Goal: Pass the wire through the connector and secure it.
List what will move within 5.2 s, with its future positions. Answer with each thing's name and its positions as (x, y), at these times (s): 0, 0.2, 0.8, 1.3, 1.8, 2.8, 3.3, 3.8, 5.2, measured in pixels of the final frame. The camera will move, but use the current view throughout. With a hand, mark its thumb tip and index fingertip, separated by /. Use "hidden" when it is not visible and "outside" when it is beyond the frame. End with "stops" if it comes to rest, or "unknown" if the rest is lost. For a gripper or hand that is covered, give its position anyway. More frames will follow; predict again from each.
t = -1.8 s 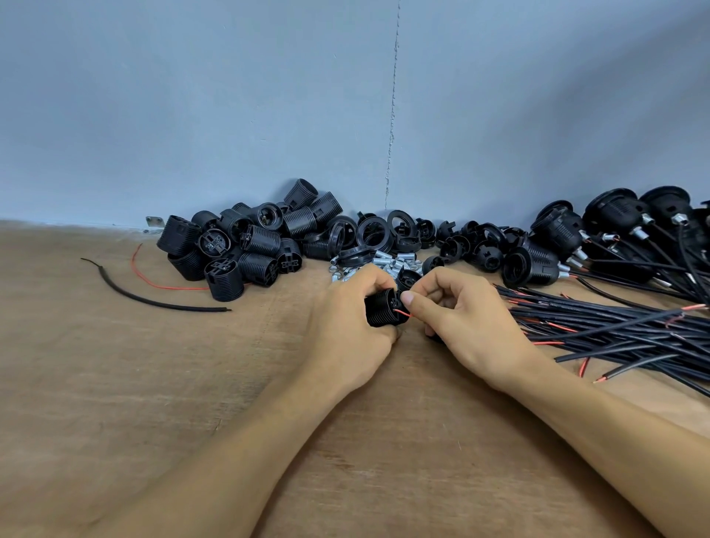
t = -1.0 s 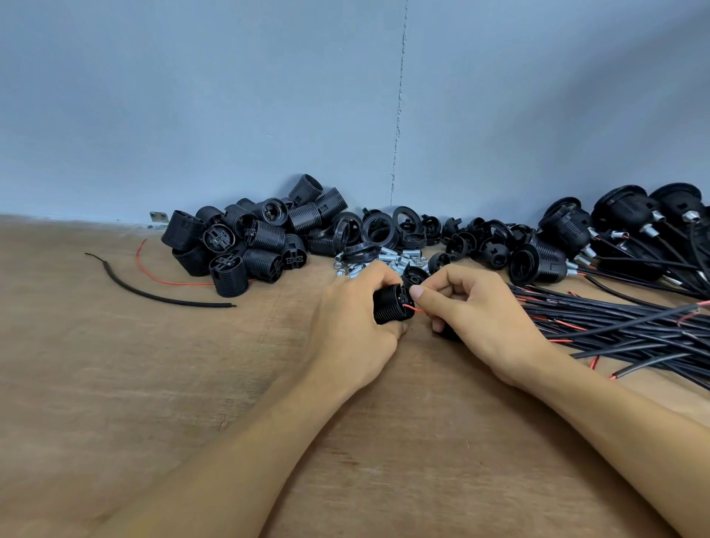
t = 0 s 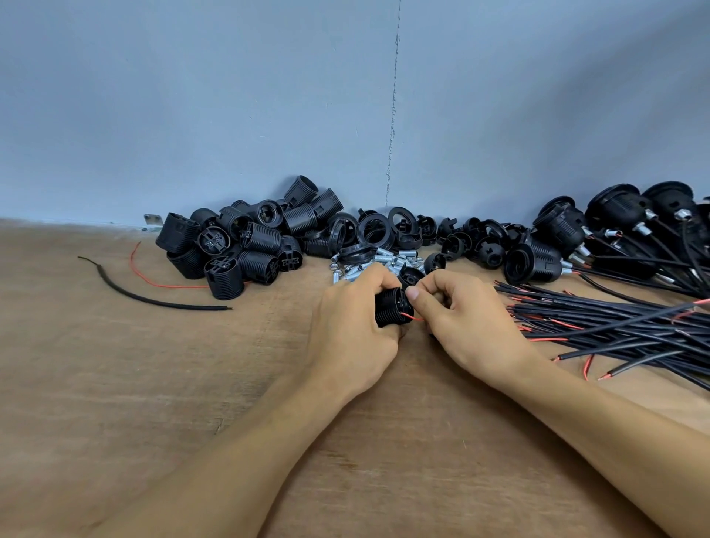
black threaded socket body: (393, 307) (390, 305) (390, 304) (393, 307) (378, 298) (374, 294) (375, 292) (379, 295) (384, 305)
black cable with red and black wires: (410, 317) (411, 316) (415, 313) (412, 316) (411, 310) (390, 301) (391, 297) (393, 294) (405, 302)
left hand: (398, 321)/(400, 294) (406, 321)/(399, 292) (400, 317)/(400, 292) (400, 321)/(400, 293) (384, 315)/(387, 281) (384, 311)/(378, 276) (383, 309)/(384, 277) (382, 308)/(384, 284) (375, 319)/(388, 293)
right hand: (410, 287)/(414, 307) (409, 284)/(415, 306) (410, 283)/(415, 308) (410, 287)/(416, 311) (395, 316)/(402, 307) (397, 308)/(396, 306) (401, 296)/(398, 297) (400, 295)/(401, 298) (401, 303)/(404, 305)

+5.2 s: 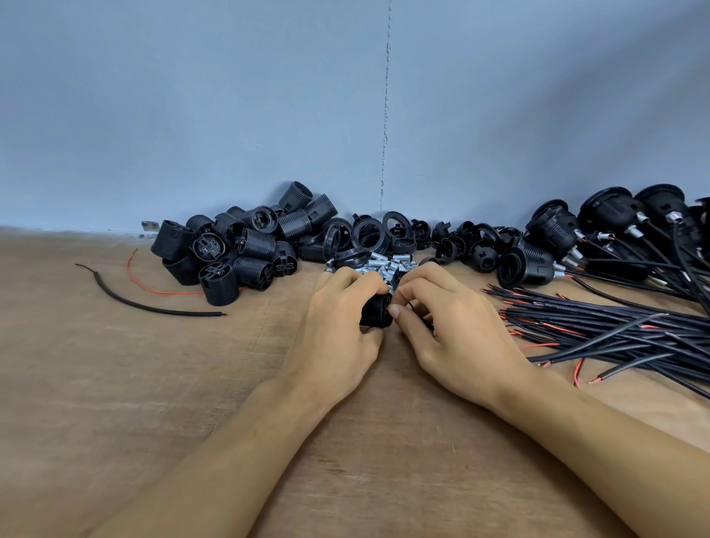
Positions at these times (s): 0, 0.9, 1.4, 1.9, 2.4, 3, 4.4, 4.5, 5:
left hand: (368, 324)/(380, 298) (395, 322)/(381, 291) (396, 324)/(384, 298) (404, 332)/(391, 304) (402, 329)/(388, 304) (405, 329)/(389, 306) (388, 320)/(381, 300) (392, 322)/(379, 301) (397, 325)/(378, 305)
right hand: (392, 309)/(396, 310) (396, 307)/(394, 308) (395, 300)/(400, 313) (397, 301)/(408, 316) (394, 301)/(399, 315) (400, 298)/(410, 315) (404, 295)/(398, 302) (402, 297)/(398, 307) (399, 300)/(403, 317)

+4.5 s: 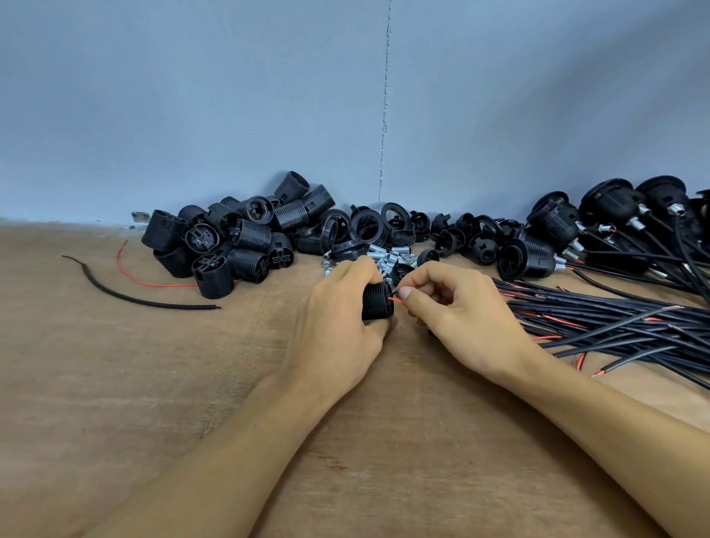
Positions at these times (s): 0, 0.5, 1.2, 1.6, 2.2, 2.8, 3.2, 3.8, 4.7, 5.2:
black threaded socket body: (377, 301) (377, 304) (382, 306) (381, 304) (381, 305) (377, 303) (368, 300) (372, 301) (382, 281) (378, 280)
black cable with red and black wires: (397, 298) (398, 304) (403, 311) (407, 313) (405, 311) (414, 309) (422, 308) (412, 301) (411, 267) (455, 284)
black socket cap with metal stem: hidden hidden hidden (431, 331) (430, 333) (445, 331) (451, 321) (429, 311) (421, 268) (416, 279)
left hand: (392, 316)/(380, 294) (397, 318)/(378, 298) (398, 324)/(382, 304) (390, 319)/(382, 300) (387, 320)/(384, 300) (393, 317)/(381, 292) (388, 312)/(373, 287) (403, 314)/(383, 293) (405, 295)/(378, 268) (389, 280)/(389, 260)
right hand: (403, 290)/(399, 300) (400, 293)/(404, 310) (395, 294)/(406, 320) (399, 290)/(406, 316) (401, 294)/(409, 324) (416, 267)/(405, 295) (439, 249)/(421, 279) (432, 330)/(429, 322) (415, 267)/(402, 270) (410, 299)/(406, 263)

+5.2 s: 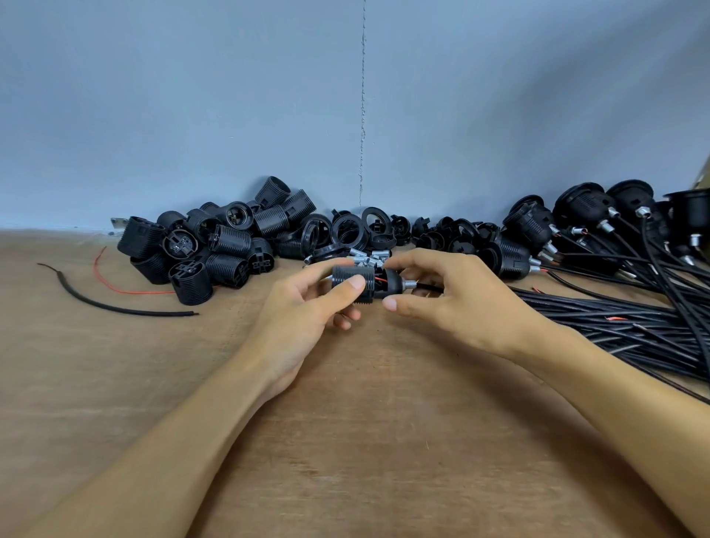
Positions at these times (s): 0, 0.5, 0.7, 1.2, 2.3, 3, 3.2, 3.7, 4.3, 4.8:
black threaded socket body: (353, 284) (353, 286) (354, 288) (348, 300) (351, 294) (347, 307) (351, 311) (359, 312) (371, 306) (363, 302)
black cable with red and black wires: (428, 287) (429, 279) (428, 282) (411, 303) (412, 292) (414, 306) (418, 305) (417, 305) (427, 321) (424, 312)
black socket cap with metal stem: (392, 283) (391, 283) (391, 284) (376, 298) (383, 294) (367, 306) (370, 309) (381, 309) (395, 314) (389, 308)
left hand: (363, 284)/(365, 264) (361, 302)/(359, 268) (362, 309)/(362, 273) (404, 304)/(366, 284) (390, 268)/(374, 294) (335, 288)/(357, 316) (335, 288)/(353, 321) (334, 286)/(341, 312) (407, 300)/(383, 296) (384, 286)/(373, 307)
right hand: (385, 302)/(382, 267) (389, 304)/(383, 266) (388, 307)/(383, 271) (383, 318)/(369, 291) (368, 317)/(369, 281) (372, 297)/(363, 306) (371, 302)/(367, 314) (368, 308)/(363, 304) (408, 277)/(400, 279) (333, 241)/(328, 231)

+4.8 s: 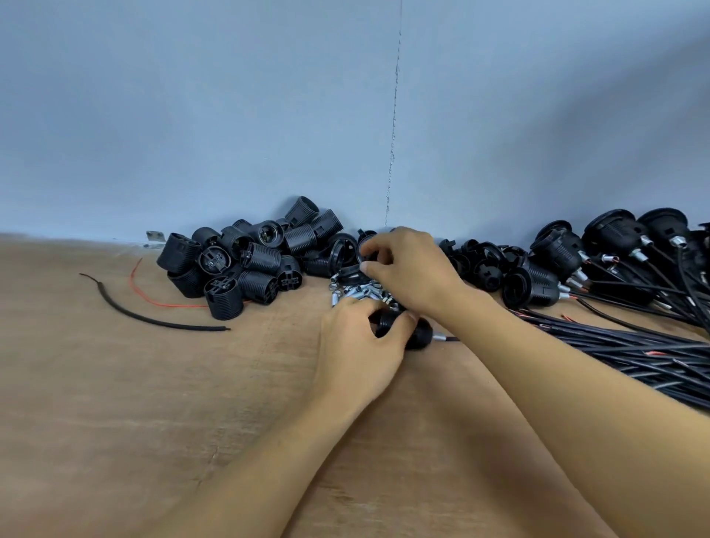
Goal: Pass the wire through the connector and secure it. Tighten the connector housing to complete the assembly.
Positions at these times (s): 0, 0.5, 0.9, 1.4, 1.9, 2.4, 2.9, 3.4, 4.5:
black threaded socket body: (393, 326) (401, 329) (436, 342) (434, 342) (431, 331) (425, 317) stops
black cable with red and black wires: (454, 338) (463, 332) (494, 346) (488, 343) (481, 340) (479, 339) (476, 341) hidden hidden
black socket cap with metal stem: (420, 334) (428, 331) (466, 346) (464, 342) (459, 334) (452, 326) stops
black plastic shade ring: (372, 249) (371, 225) (451, 272) (424, 311) (393, 305) (404, 310) (406, 308) stops
left hand: (413, 310)/(402, 331) (425, 331)/(403, 318) (454, 355)/(430, 324) (415, 297)/(420, 317) (414, 316)/(387, 277) (416, 316)/(427, 298) (407, 310)/(414, 337) (405, 306)/(429, 322) (402, 310)/(423, 331)
right hand: (361, 262)/(356, 252) (371, 231)/(370, 229) (434, 279)/(444, 296) (414, 334)/(429, 339) (435, 348)/(423, 298) (425, 347)/(423, 300) (426, 341)/(420, 299) (428, 340)/(423, 293) (433, 327)/(420, 297)

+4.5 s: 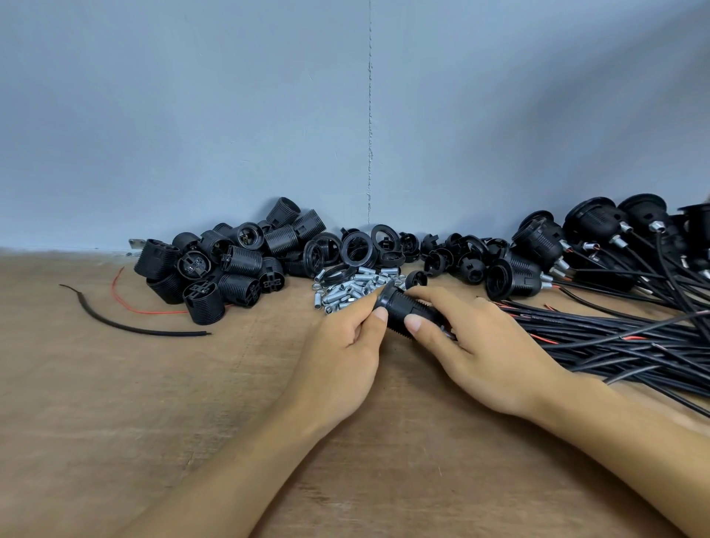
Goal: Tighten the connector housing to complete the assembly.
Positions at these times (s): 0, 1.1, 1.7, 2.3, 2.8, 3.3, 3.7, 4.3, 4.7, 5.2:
black threaded socket body: (406, 313) (407, 310) (402, 311) (401, 309) (405, 316) (402, 312) (401, 311) (401, 307) (404, 276) (451, 167)
black cable with red and black wires: hidden hidden hidden hidden hidden hidden hidden hidden (458, 288) (628, 228)
black socket cap with metal stem: (434, 321) (432, 320) (427, 319) (424, 319) (425, 330) (428, 321) (423, 321) (423, 315) (431, 279) (476, 170)
black plastic shade ring: (385, 301) (386, 300) (381, 297) (379, 295) (385, 300) (383, 298) (382, 297) (382, 293) (384, 277) (434, 166)
left hand: (381, 306)/(402, 326) (386, 305)/(405, 313) (380, 302)/(392, 326) (379, 297)/(385, 336) (385, 301)/(409, 315) (381, 297)/(393, 324) (376, 299)/(385, 318) (378, 296)/(392, 273) (381, 308)/(379, 245) (383, 321)/(389, 266)
right hand: (410, 321)/(400, 292) (405, 331)/(404, 295) (401, 325)/(404, 279) (402, 330)/(407, 275) (393, 343)/(403, 278) (406, 321)/(406, 281) (400, 331)/(404, 282) (404, 323)/(400, 287) (416, 280)/(425, 246) (457, 175)/(481, 152)

